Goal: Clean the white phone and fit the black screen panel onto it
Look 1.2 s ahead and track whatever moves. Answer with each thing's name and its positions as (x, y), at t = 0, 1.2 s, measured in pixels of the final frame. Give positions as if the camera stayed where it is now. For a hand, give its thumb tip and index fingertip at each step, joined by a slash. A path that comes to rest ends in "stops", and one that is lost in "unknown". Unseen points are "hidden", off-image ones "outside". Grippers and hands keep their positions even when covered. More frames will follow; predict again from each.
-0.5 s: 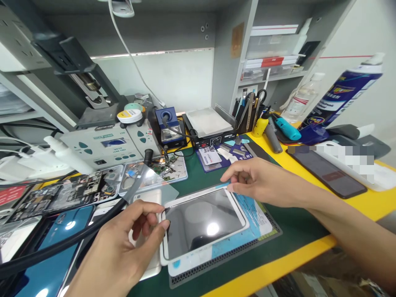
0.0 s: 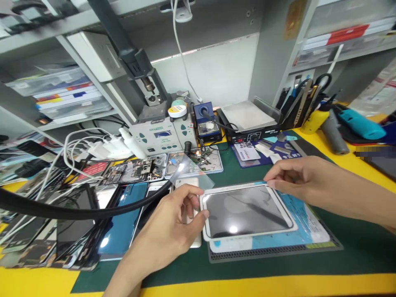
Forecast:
left hand: (207, 211)/(204, 199) (197, 205)/(206, 200)

